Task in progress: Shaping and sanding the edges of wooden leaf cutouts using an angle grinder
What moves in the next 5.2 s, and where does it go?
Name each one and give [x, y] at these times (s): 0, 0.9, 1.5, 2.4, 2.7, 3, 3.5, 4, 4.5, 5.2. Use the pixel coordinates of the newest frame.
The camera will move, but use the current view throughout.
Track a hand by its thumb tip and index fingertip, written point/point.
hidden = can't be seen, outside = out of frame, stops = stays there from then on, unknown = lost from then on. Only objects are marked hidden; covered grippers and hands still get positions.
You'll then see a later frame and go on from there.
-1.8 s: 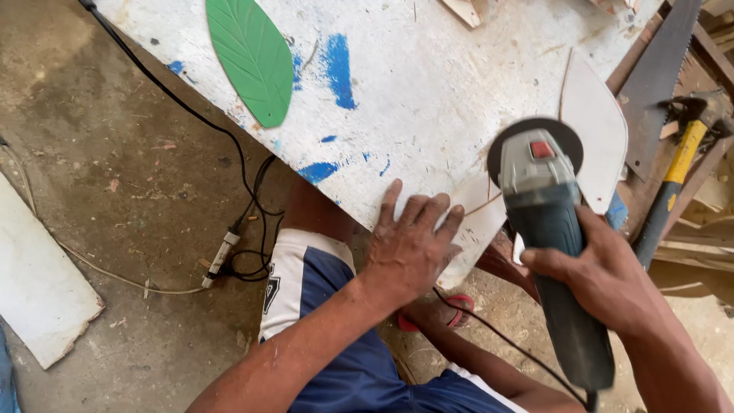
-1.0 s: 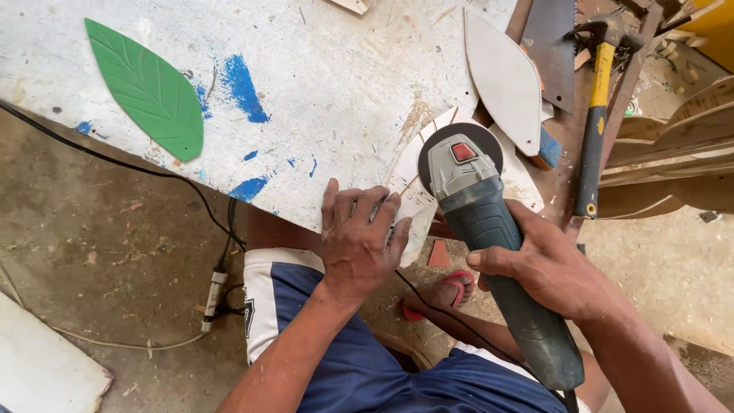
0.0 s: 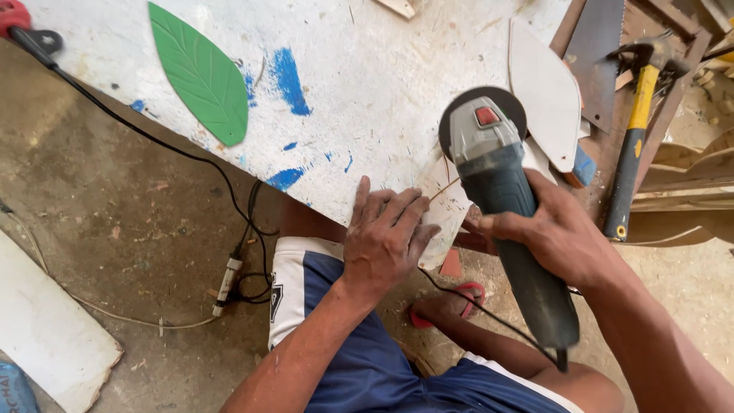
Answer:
grey and dark blue angle grinder: [508, 212] [503, 262] [584, 247] [520, 206] [512, 203] [508, 198] [525, 215] [519, 223] [505, 200] [538, 250]
white wooden leaf cutout: [450, 186] [432, 202] [447, 173] [435, 161] [431, 159] [431, 162] [434, 157] [434, 157] [436, 155] [443, 161]
left hand: [437, 225]/[426, 200] [421, 221]/[420, 213] [482, 256]/[455, 258] [459, 228]/[449, 205] [458, 228]/[448, 208] [455, 230]/[447, 210] [465, 236]/[457, 197] [462, 242]/[458, 199] [463, 244]/[459, 200] [427, 149]/[425, 117]
right hand: [481, 223]/[489, 202] [476, 271]/[476, 243] [559, 257]/[555, 218] [493, 204]/[488, 187] [483, 200]/[489, 197] [479, 194]/[484, 191] [498, 213]/[498, 204] [490, 221]/[496, 213] [479, 185]/[488, 184] [511, 245]/[517, 240]

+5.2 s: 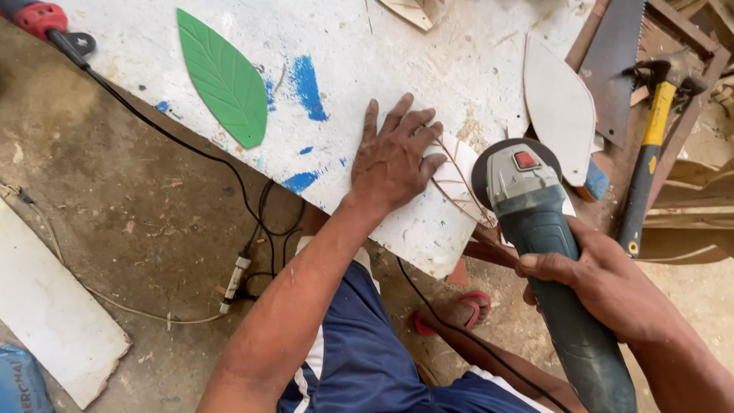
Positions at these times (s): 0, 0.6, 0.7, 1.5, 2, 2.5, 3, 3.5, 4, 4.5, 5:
grey and dark blue angle grinder: [550, 266] [536, 249] [532, 236] [560, 272] [551, 268] [597, 238] [684, 314] [692, 285] [715, 301] [694, 311] [640, 293]
white wooden leaf cutout: [456, 172] [455, 174] [458, 175] [444, 168] [443, 171] [440, 169] [416, 153] [356, 152] outside stops
white wooden leaf cutout: [560, 108] [560, 108] [560, 108] [560, 108] [560, 108] [560, 108] [560, 108] [560, 108] [560, 121] [569, 138] [431, 172]
left hand: [441, 160]/[440, 127] [440, 160]/[440, 128] [441, 160]/[439, 128] [425, 169]/[421, 138] [426, 169]/[422, 140] [400, 153]/[398, 134] [447, 200]/[434, 123] [422, 161]/[413, 151] [531, 126]/[587, 67] [531, 116]/[562, 132] [395, 168]/[383, 149]
right hand: [524, 260]/[530, 255] [508, 235]/[513, 230] [507, 221]/[513, 222] [530, 273]/[538, 261] [520, 261]/[528, 253] [568, 246]/[580, 227] [664, 354]/[651, 299] [657, 320]/[624, 294] [694, 339]/[644, 303] [677, 336]/[647, 298] [625, 315]/[599, 286]

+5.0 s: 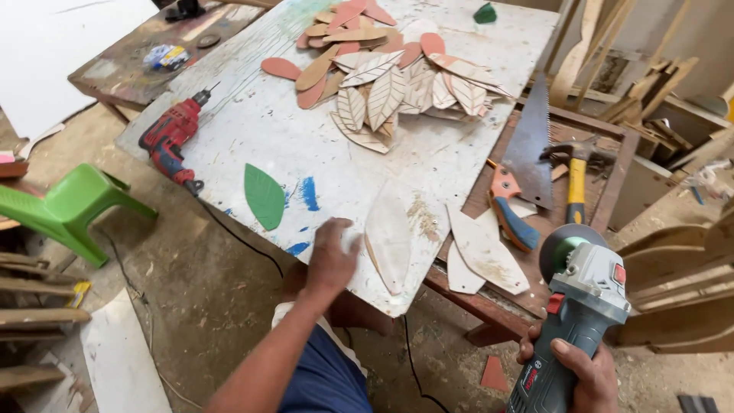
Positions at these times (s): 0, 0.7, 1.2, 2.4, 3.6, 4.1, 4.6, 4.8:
grey and dark blue angle grinder: [573, 324] [557, 319] [496, 276] [415, 197] [422, 221] [433, 241] [437, 270] [434, 281]
left hand: [359, 237]/[352, 226] [373, 234]/[367, 229] [379, 255]/[371, 222] [382, 255]/[373, 224] stops
right hand: [558, 343]/[545, 325] [541, 334]/[533, 314] [476, 292]/[483, 273] [391, 201]/[401, 190] [393, 223]/[406, 217] [401, 249]/[417, 240] [410, 270]/[424, 259] [402, 281]/[419, 276]

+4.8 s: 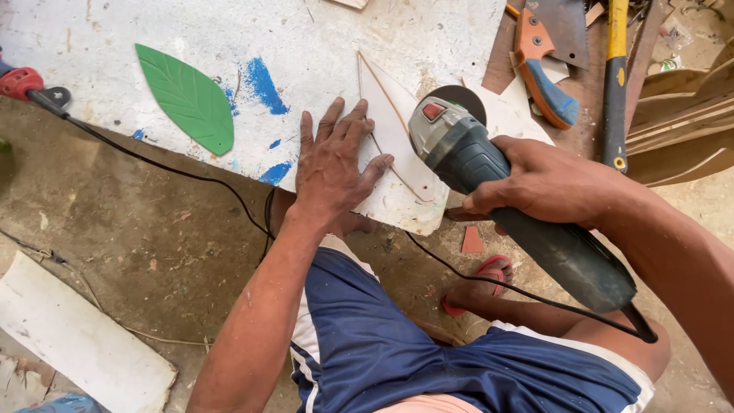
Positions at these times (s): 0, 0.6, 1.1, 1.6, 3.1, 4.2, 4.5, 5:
grey and dark blue angle grinder: [510, 197] [523, 246] [540, 298] [573, 246] [490, 136] [492, 203] [483, 178] [473, 156]
white wooden leaf cutout: [392, 128] [396, 126] [402, 131] [415, 142] [418, 145] [410, 156] [413, 160] [409, 152]
left hand: [390, 160]/[373, 129] [391, 158]/[372, 126] [361, 139]/[358, 108] [413, 206]/[402, 155] [425, 193]/[410, 159] [414, 207]/[400, 174] [412, 206]/[399, 175] [417, 201]/[390, 165]
right hand: [466, 204]/[481, 191] [485, 253]/[499, 239] [531, 355]/[514, 305] [556, 301]/[564, 264] [465, 154]/[466, 129] [468, 211]/[474, 192] [459, 195]/[463, 170] [451, 175]/[459, 145]

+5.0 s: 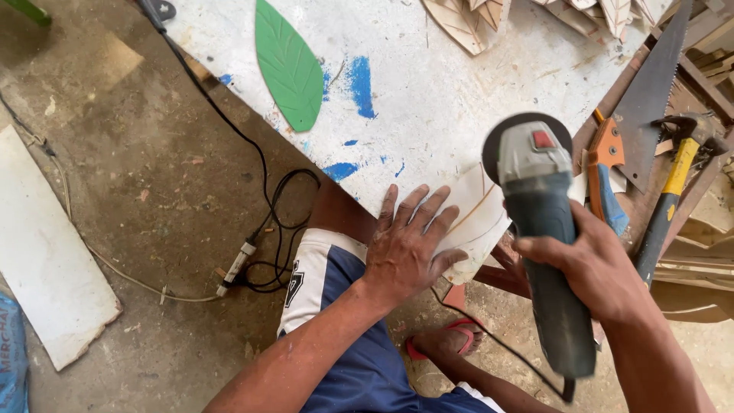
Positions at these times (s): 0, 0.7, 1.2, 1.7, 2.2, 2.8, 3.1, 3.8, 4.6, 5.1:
grey and dark blue angle grinder: [544, 235] [531, 292] [531, 274] [535, 248] [529, 300] [520, 278] [519, 247] [518, 298] [597, 288] [619, 319]
white wooden leaf cutout: [476, 204] [469, 205] [466, 211] [472, 207] [478, 193] [467, 194] [462, 202] [485, 181] [493, 185] [514, 182]
left hand: [470, 253]/[455, 209] [451, 252]/[448, 226] [450, 251]/[446, 228] [461, 244]/[448, 222] [447, 241]/[444, 230] [449, 236]/[444, 232] [446, 238]/[444, 233] [447, 238]/[442, 236] [463, 253]/[452, 253] [493, 269]/[529, 238]
right hand: [521, 246]/[528, 218] [508, 301]/[512, 282] [505, 281]/[511, 266] [512, 257]/[515, 230] [504, 308]/[507, 285] [494, 282]/[495, 255] [491, 255]/[499, 230] [494, 311]/[499, 289] [561, 305]/[551, 277] unknown

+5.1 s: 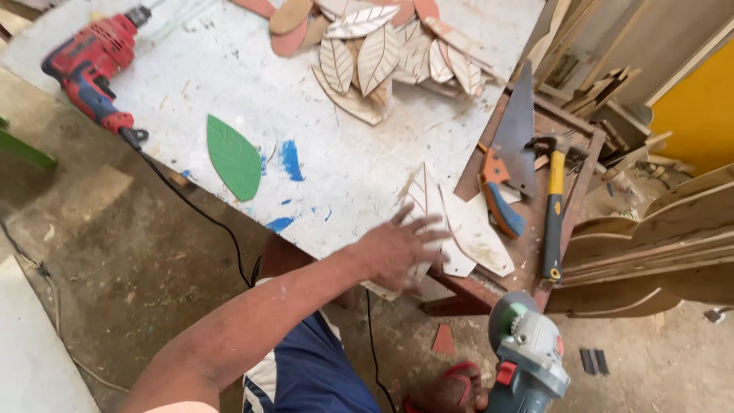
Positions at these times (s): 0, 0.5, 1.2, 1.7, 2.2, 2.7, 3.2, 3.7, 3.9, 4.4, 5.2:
grey and dark blue angle grinder: [494, 293] [525, 315] [431, 234] [427, 231] [441, 247] [437, 254] [447, 240] [453, 285] [454, 285] [437, 247] [453, 281]
white wooden leaf cutout: [421, 212] [394, 217] [388, 221] [387, 220] [390, 221] [386, 220] [391, 219] [388, 219] [387, 220] [388, 219] [385, 201]
left hand: [420, 286]/[444, 254] [424, 271]/[408, 239] [398, 259]/[388, 244] [398, 259]/[390, 243] [399, 259]/[389, 244] [397, 259]/[387, 245] [400, 260]/[389, 245] [401, 260]/[389, 245] [401, 261]/[388, 246] [400, 262]/[386, 248] [398, 243]/[385, 229]

